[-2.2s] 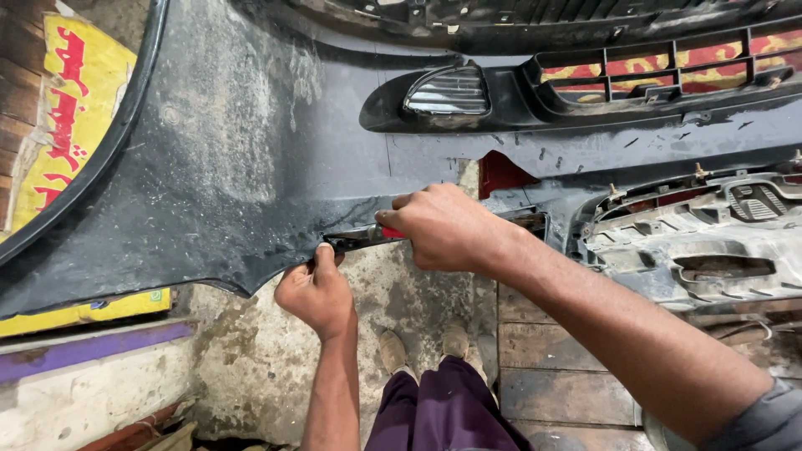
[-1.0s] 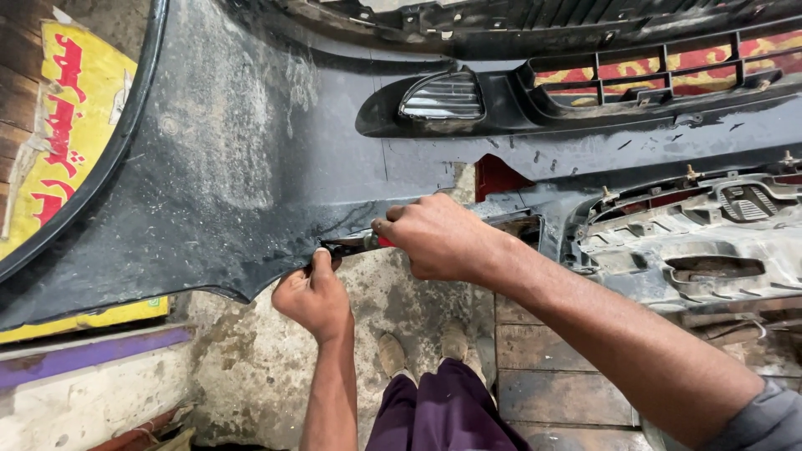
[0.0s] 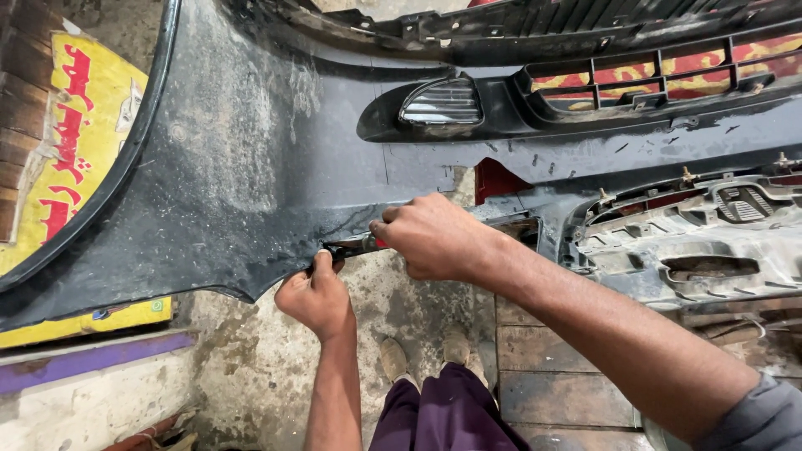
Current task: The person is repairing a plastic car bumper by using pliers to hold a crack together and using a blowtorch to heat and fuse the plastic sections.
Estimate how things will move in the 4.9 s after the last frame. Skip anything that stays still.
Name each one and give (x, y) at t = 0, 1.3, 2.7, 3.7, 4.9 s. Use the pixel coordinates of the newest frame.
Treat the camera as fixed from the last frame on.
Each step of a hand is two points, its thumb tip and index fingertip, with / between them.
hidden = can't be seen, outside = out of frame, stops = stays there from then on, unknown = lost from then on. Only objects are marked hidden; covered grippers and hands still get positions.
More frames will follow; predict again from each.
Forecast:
red-handled pliers: (370, 243) (543, 347) hidden hidden hidden
left hand: (325, 261)/(334, 263) (321, 253)/(329, 281) (329, 258)/(333, 265) (328, 254)/(336, 258) (326, 253)/(336, 254)
right hand: (414, 237)/(384, 236) (570, 360)/(579, 343) (407, 264)/(359, 213) (372, 280)/(326, 231) (371, 278)/(327, 208)

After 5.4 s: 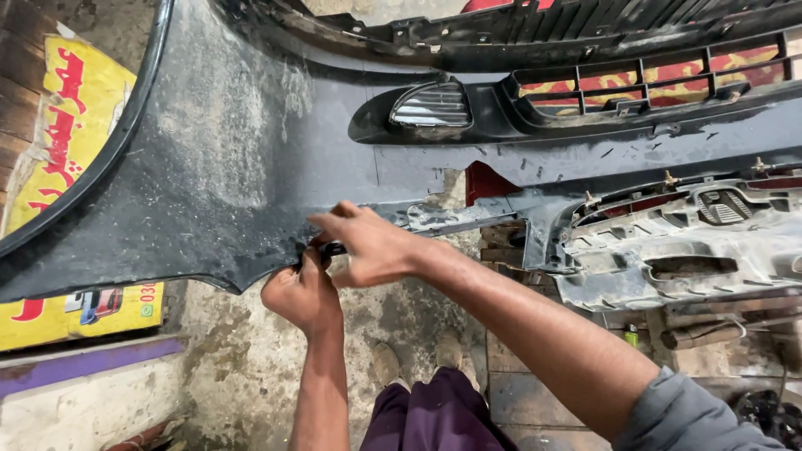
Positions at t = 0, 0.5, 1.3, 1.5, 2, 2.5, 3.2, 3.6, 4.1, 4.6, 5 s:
right hand: (350, 278)/(307, 220) (345, 268)/(313, 216) (352, 271)/(313, 222) (350, 268)/(309, 214) (346, 268)/(313, 213) (338, 268)/(306, 220) (356, 279)/(314, 229) (360, 264)/(321, 224) (357, 271)/(318, 236) (360, 268)/(322, 240) (358, 260)/(323, 231)

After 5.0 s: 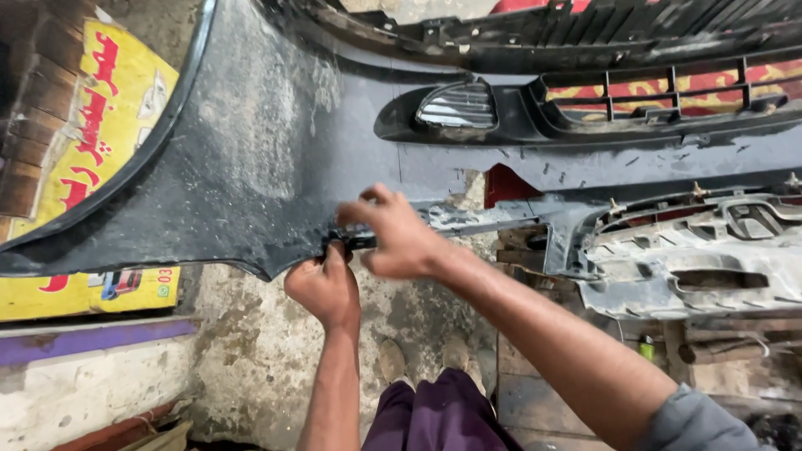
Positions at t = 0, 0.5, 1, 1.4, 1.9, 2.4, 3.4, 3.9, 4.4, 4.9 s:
left hand: (335, 245)/(347, 253) (331, 249)/(343, 254) (331, 245)/(341, 248) (335, 246)/(342, 251) (337, 249)/(343, 256) (340, 259)/(328, 248) (339, 246)/(341, 246) (342, 244)/(337, 243) (344, 247)/(338, 243) (344, 246)/(348, 265)
right hand: (373, 256)/(339, 225) (374, 265)/(344, 236) (374, 259)/(339, 233) (385, 264)/(351, 227) (363, 252)/(360, 237) (363, 250)/(358, 236) (363, 247)/(359, 236) (372, 258)/(359, 232) (442, 287)/(434, 272) (559, 355)/(579, 326)

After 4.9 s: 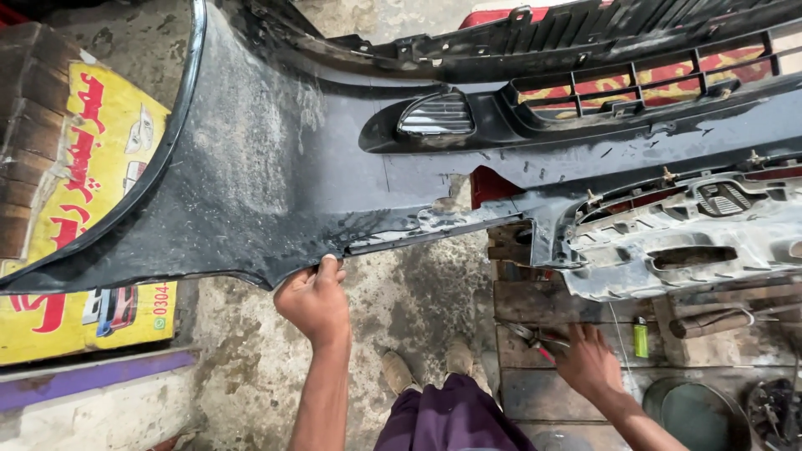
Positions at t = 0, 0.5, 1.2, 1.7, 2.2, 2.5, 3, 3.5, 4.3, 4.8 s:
red-handled pliers: (534, 340) (532, 338) (534, 332) (525, 322) stops
left hand: (332, 260)/(337, 278) (331, 261)/(340, 279) (327, 255)/(338, 256) (329, 257)/(339, 256) (332, 253)/(338, 252) (333, 255)/(339, 254) (329, 250)/(335, 249) (331, 250)/(324, 244) stops
right hand: (553, 351)/(569, 320) (537, 350)/(546, 337) (539, 350)/(549, 335) (530, 336)/(539, 327) (528, 333)/(538, 326) (531, 333)/(541, 326) (528, 336)/(540, 324) (528, 336)/(540, 321) stops

